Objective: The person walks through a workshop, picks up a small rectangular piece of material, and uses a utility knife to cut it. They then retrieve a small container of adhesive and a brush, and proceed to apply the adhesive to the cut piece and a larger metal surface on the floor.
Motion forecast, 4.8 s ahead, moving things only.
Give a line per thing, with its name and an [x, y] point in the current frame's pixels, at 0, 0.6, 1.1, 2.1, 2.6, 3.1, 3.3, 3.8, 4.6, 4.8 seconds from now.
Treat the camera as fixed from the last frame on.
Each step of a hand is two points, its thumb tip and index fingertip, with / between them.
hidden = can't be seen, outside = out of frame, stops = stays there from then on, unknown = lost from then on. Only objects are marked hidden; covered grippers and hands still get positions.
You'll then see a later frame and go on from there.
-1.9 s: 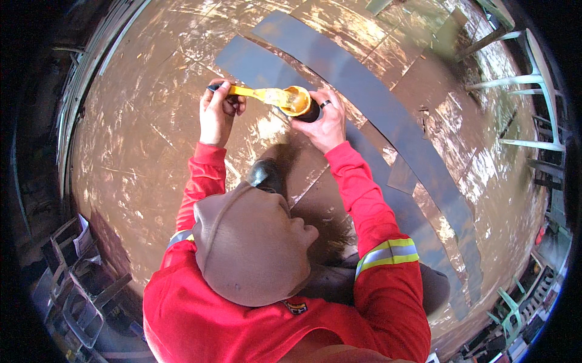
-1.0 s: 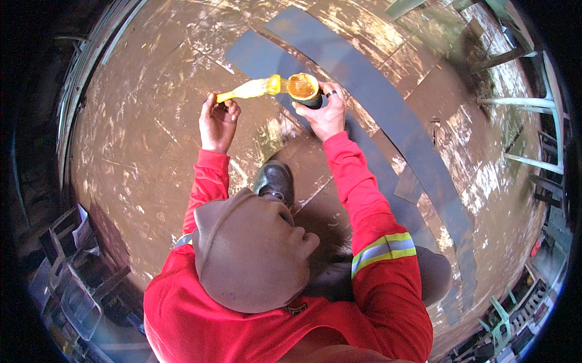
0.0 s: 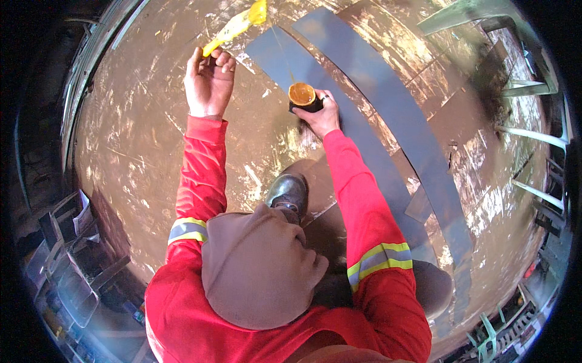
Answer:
yellow-handled paintbrush: [233, 28] [247, 44] [268, 64] [260, 64] [267, 51] [294, 67] [280, 50] [289, 66] [259, 47] [271, 32]
small open can of amber adhesive: [305, 97] [326, 112] [328, 117] [292, 131] stops
left hand: [197, 51]/[210, 49] [242, 45]/[240, 44] [258, 56]/[256, 57] [243, 68]/[246, 63] [253, 49]/[254, 47] [282, 61]/[282, 60] [270, 43]/[270, 42] [275, 60]/[276, 59] [248, 42]/[252, 41] [257, 31]/[262, 29]
right hand: [296, 110]/[309, 92] [315, 126]/[331, 105] [317, 129]/[331, 109] [289, 143]/[298, 118] [328, 135]/[340, 107] [332, 129]/[337, 104] [334, 129]/[333, 98] [337, 124]/[326, 87] stops

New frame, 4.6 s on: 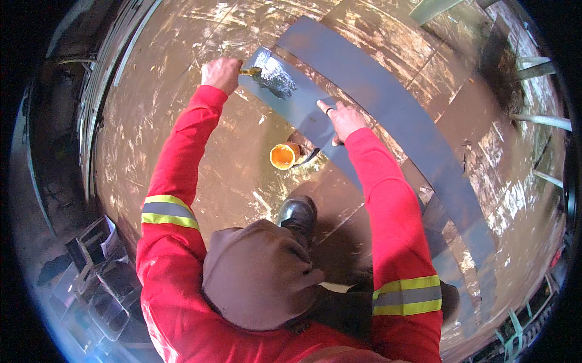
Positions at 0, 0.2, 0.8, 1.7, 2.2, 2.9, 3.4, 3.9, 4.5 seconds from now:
yellow-handled paintbrush: [247, 72] [255, 54] [229, 85] [240, 79] [228, 77] [233, 78] [241, 92] [277, 104] [291, 78]
left hand: [234, 69]/[239, 66] [241, 56]/[246, 53] [215, 85]/[219, 82] [225, 82]/[222, 81] [222, 81]/[219, 81] [224, 86]/[223, 86] [232, 94]/[230, 93] [261, 103]/[259, 101] [275, 76]/[274, 72]
right hand: [340, 140]/[321, 102] [342, 140]/[323, 101] [341, 141]/[324, 101] [344, 139]/[325, 103] [343, 139]/[324, 104] [344, 139]/[325, 102] [343, 138]/[323, 103] [344, 138]/[324, 102] [342, 139]/[333, 115]

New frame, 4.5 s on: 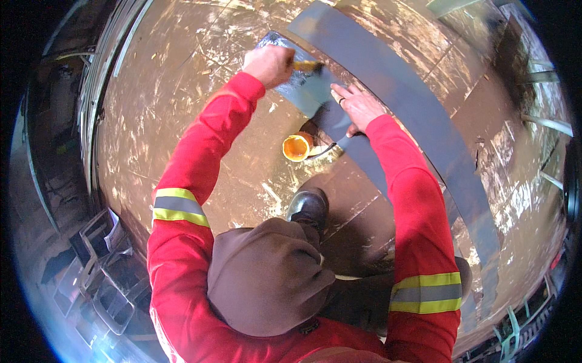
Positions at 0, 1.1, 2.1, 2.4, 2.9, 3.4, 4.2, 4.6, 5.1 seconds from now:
yellow-handled paintbrush: [302, 66] [276, 76] [293, 104] [266, 148] [283, 151] [268, 153] [183, 128] [210, 61] [264, 64]
left hand: [285, 63]/[284, 59] [268, 86]/[270, 81] [279, 106]/[277, 102] [253, 149]/[248, 142] [274, 151]/[268, 148] [252, 159]/[248, 155] [168, 157]/[169, 145] [183, 98]/[188, 87] [260, 72]/[257, 70]
right hand: [355, 130]/[345, 105] [353, 130]/[338, 90] [352, 128]/[337, 89] [355, 128]/[343, 93] [352, 131]/[345, 100] [352, 130]/[345, 99] [354, 131]/[348, 98] [355, 131]/[353, 102] [359, 136]/[353, 107]

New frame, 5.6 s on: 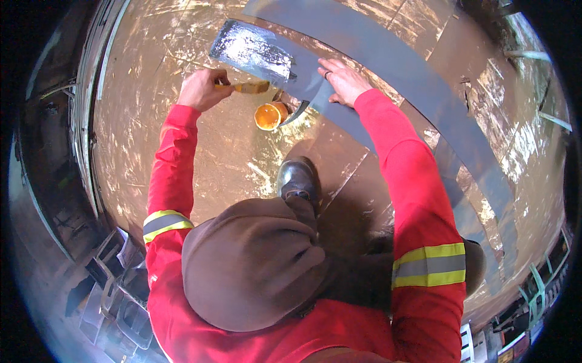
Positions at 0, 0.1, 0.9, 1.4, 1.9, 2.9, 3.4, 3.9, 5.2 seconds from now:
yellow-handled paintbrush: [244, 87] [244, 94] [252, 66] [241, 64] [296, 71] [274, 56] [242, 63] [257, 80] [226, 25]
left hand: [233, 88]/[223, 84] [232, 93]/[222, 90] [233, 71]/[230, 75] [228, 67]/[223, 65] [282, 67]/[278, 65] [261, 57]/[261, 54] [230, 70]/[231, 65] [245, 80]/[240, 76] [213, 28]/[215, 25]
right hand: [335, 98]/[322, 70] [335, 98]/[322, 70] [335, 98]/[322, 71] [337, 101]/[329, 81] [341, 96]/[331, 87] [337, 101]/[333, 97] stops

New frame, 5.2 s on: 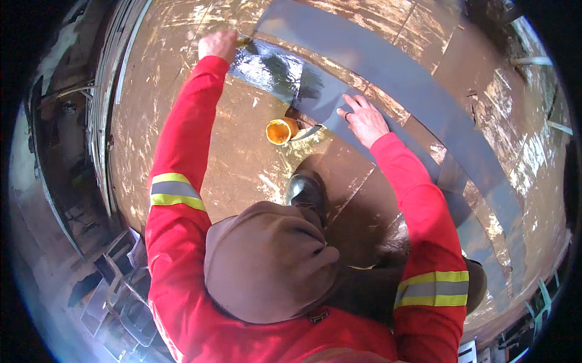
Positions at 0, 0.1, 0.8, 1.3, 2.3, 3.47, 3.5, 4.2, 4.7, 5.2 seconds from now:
yellow-handled paintbrush: [241, 41] [251, 44] [284, 66] [282, 56] [262, 85] [270, 95] [266, 95] [310, 80] [309, 66] [270, 49]
left hand: [228, 44]/[230, 41] [237, 41]/[238, 41] [271, 64]/[269, 59] [272, 55]/[269, 50] [255, 85]/[253, 81] [262, 97]/[256, 94] [257, 96]/[252, 92] [298, 78]/[295, 73] [299, 66]/[296, 62] [260, 47]/[258, 45]

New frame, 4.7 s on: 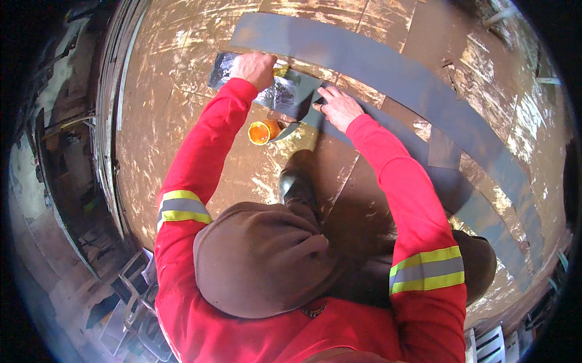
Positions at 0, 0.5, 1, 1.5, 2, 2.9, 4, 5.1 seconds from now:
yellow-handled paintbrush: [279, 69] [243, 60] [247, 78] [244, 87] [234, 62] [220, 58] [195, 109] [215, 138]
left hand: [270, 70]/[266, 67] [233, 60]/[232, 59] [236, 77]/[236, 75] [235, 90]/[231, 88] [224, 62]/[225, 58] [211, 61]/[207, 58] [195, 125]/[197, 127] [219, 153]/[222, 155]
right hand: [320, 112]/[322, 109] [319, 111]/[322, 107] [323, 112]/[323, 110] [330, 114]/[323, 109] [332, 118]/[322, 110] [336, 119]/[324, 109] [325, 133]/[328, 130] [271, 144]/[272, 118]

